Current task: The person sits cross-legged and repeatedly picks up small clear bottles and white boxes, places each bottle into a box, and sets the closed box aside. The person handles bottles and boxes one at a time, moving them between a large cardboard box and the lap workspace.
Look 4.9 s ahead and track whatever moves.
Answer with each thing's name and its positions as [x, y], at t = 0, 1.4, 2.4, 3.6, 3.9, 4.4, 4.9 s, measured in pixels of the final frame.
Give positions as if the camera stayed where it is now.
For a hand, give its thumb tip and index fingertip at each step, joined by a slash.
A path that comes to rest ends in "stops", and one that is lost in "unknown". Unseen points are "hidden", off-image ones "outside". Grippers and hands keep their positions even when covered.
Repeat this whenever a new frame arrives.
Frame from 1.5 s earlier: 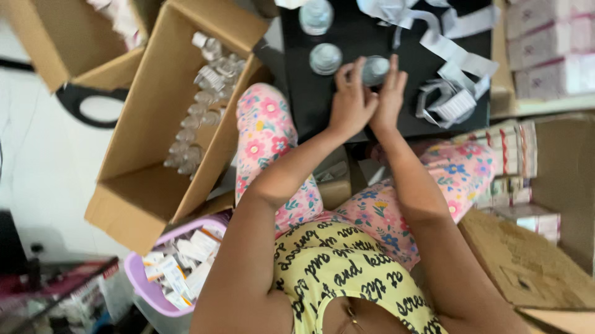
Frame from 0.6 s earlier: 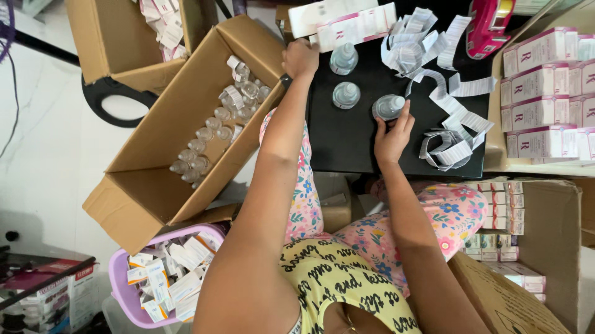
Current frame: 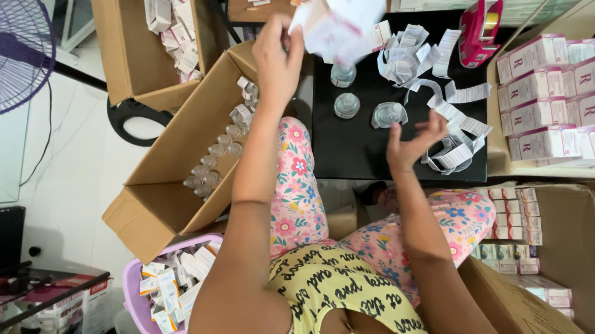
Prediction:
small clear bottle: [389, 115] [389, 115] [389, 115] [357, 134] [354, 138] [343, 151] [345, 153]
white and pink product box: [337, 30] [372, 145] [319, 127] [331, 126] [346, 148] [346, 150] [342, 153]
printed paper strip: [377, 121] [377, 121] [377, 121] [324, 124] [322, 130] hidden hidden
left hand: [299, 27]/[293, 31] [371, 158]/[371, 117] [328, 150]/[319, 130] [352, 161]/[356, 140] [344, 165]/[341, 141] [346, 167]/[344, 133] [348, 170]/[348, 135]
right hand: [392, 119]/[437, 105] [392, 155]/[393, 147] [371, 132]/[406, 121] [346, 155]/[366, 120] [363, 156]/[364, 122] [355, 163]/[347, 135] [352, 165]/[351, 136]

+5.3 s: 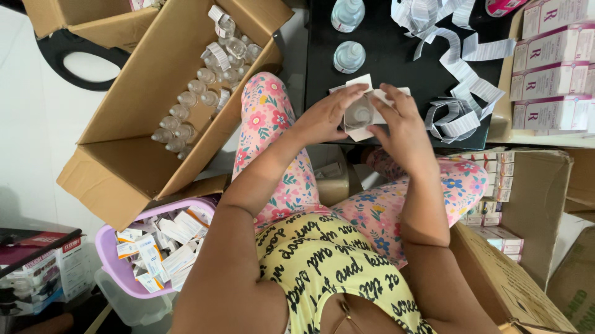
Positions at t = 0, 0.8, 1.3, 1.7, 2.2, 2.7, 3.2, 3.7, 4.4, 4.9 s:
small clear bottle: [360, 112] [357, 104] [355, 96] [355, 96] [355, 96] [355, 96] [347, 100] [349, 101] [360, 99] [356, 100]
white and pink product box: [363, 115] [368, 90] [368, 90] [368, 90] [368, 90] [358, 97] [355, 100] [357, 101] [370, 97] [368, 101]
left hand: [353, 133]/[362, 94] [379, 137]/[382, 127] [394, 157]/[395, 153] [392, 159]/[396, 153] [382, 155]/[383, 150] [336, 93]/[330, 91] [336, 104]/[339, 92] [338, 108]/[332, 103] [346, 124]/[357, 82] [351, 124]/[360, 78]
right hand: [369, 130]/[371, 100] [394, 153]/[394, 145] [400, 161]/[398, 157] [398, 163]/[397, 159] [403, 166]/[398, 157] [363, 134]/[360, 119] [357, 137]/[350, 122] [355, 140]/[344, 122] [361, 152]/[345, 128] [375, 105]/[366, 93]

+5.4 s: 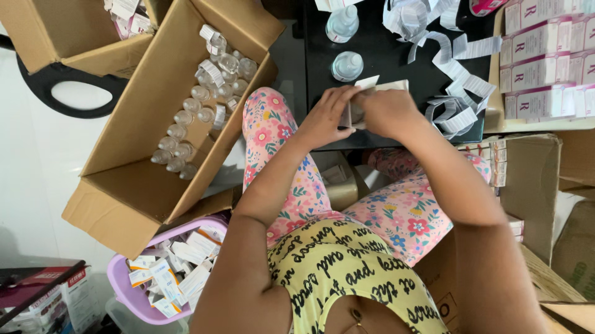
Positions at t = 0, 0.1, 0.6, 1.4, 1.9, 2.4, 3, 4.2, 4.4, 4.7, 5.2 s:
small clear bottle: [347, 66] [347, 66] [347, 66] [347, 66] [347, 66] [347, 66] [347, 66] [354, 68] [379, 101] [388, 101] [370, 75]
white and pink product box: [361, 102] [360, 103] [356, 103] [429, 79] hidden hidden hidden hidden hidden hidden hidden
printed paper strip: [431, 36] [431, 36] [431, 36] [431, 36] [431, 36] [431, 36] [431, 36] [404, 70] [396, 72] [399, 96] [371, 88]
left hand: [352, 131]/[357, 86] [357, 130]/[353, 82] [353, 128]/[348, 86] [378, 127]/[369, 78] [368, 122]/[371, 94] [365, 122]/[368, 97] [371, 120]/[375, 99] [355, 86]/[344, 55] [369, 117]/[370, 84] [373, 120]/[374, 69] [355, 91]/[348, 65]
right hand: [369, 119]/[357, 99] [376, 104]/[373, 93] [356, 111]/[362, 104] [418, 110]/[441, 94] outside outside outside [416, 73]/[418, 74] [403, 78]/[405, 77] [390, 88]/[386, 86] [376, 89]/[379, 73]

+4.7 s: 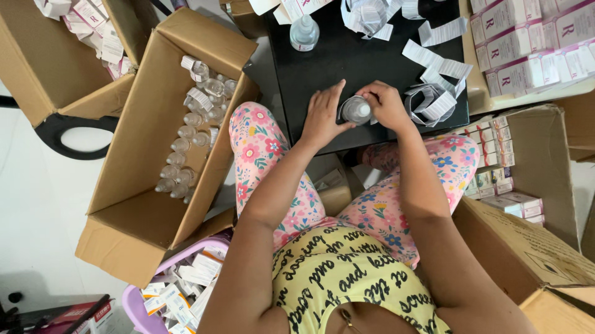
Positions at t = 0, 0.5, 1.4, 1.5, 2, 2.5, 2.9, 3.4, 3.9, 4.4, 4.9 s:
small clear bottle: [356, 109] [334, 89] [332, 85] [333, 86] [372, 58] stops
white and pink product box: [290, 7] [290, 7] [290, 7] [290, 7] outside outside [322, 17] [353, 86] [356, 125] [342, 135] [330, 86]
printed paper strip: [366, 102] [334, 102] [322, 99] [323, 98] [377, 58] stops
left hand: [353, 127]/[342, 81] [332, 102]/[320, 79] [329, 105]/[323, 81] [328, 105]/[324, 83] [278, 12]/[271, 7] outside [299, 66]/[297, 39] [341, 113]/[337, 83] [342, 132]/[341, 97] [320, 105]/[319, 73] [333, 114]/[309, 85]
right hand: [364, 94]/[359, 93] [351, 96]/[351, 81] [336, 104]/[352, 78] [333, 103]/[353, 75] [360, 84]/[398, 44] [374, 81]/[403, 46] [344, 112]/[386, 77] [349, 117]/[374, 82] [372, 103]/[377, 94] [363, 118]/[358, 83] [350, 92]/[342, 87]

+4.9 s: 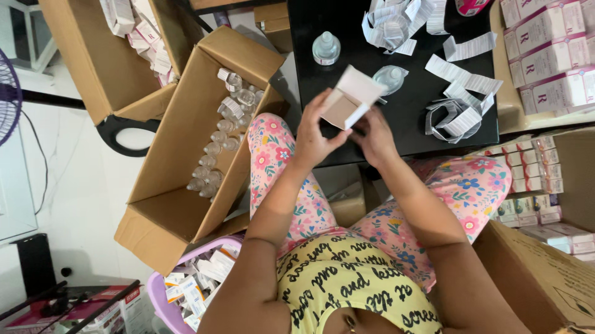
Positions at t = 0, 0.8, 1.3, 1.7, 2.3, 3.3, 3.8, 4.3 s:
small clear bottle: [390, 79] [383, 84] [397, 75] [296, 122] [303, 125] [312, 121] [305, 124] [304, 123]
white and pink product box: [347, 104] [332, 100] [333, 100] [338, 113] [341, 117] [342, 110] [340, 109] [338, 106]
printed paper strip: [398, 70] [366, 93] [357, 87] [181, 174] [234, 152] hidden hidden hidden
left hand: [350, 130]/[327, 101] [340, 126]/[315, 92] [324, 108]/[318, 92] [347, 130]/[318, 90] [345, 128]/[326, 95] [344, 128]/[328, 97] [346, 129]/[328, 98] [344, 128]/[327, 93]
right hand: [370, 110]/[363, 105] [379, 97]/[403, 72] [392, 91]/[425, 64] [355, 118]/[333, 95] [348, 122]/[329, 99] [361, 92]/[364, 79] [340, 128]/[336, 101] [337, 117]/[337, 104]

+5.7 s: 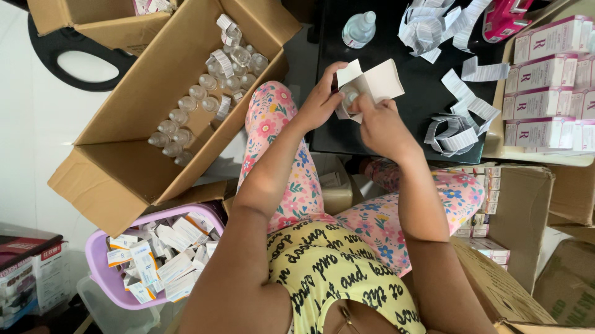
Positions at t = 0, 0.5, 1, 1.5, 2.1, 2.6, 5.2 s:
left hand: [341, 96]/[344, 64] [345, 92]/[344, 64] [357, 128]/[351, 83] [358, 117]/[342, 75] [353, 112]/[342, 83] [353, 104]/[341, 79] [440, 114]/[440, 91]
right hand: [367, 120]/[356, 106] [356, 132]/[348, 109] [412, 97]/[421, 91] [365, 104]/[369, 92] [354, 113]/[357, 99] [353, 114]/[356, 103] unknown

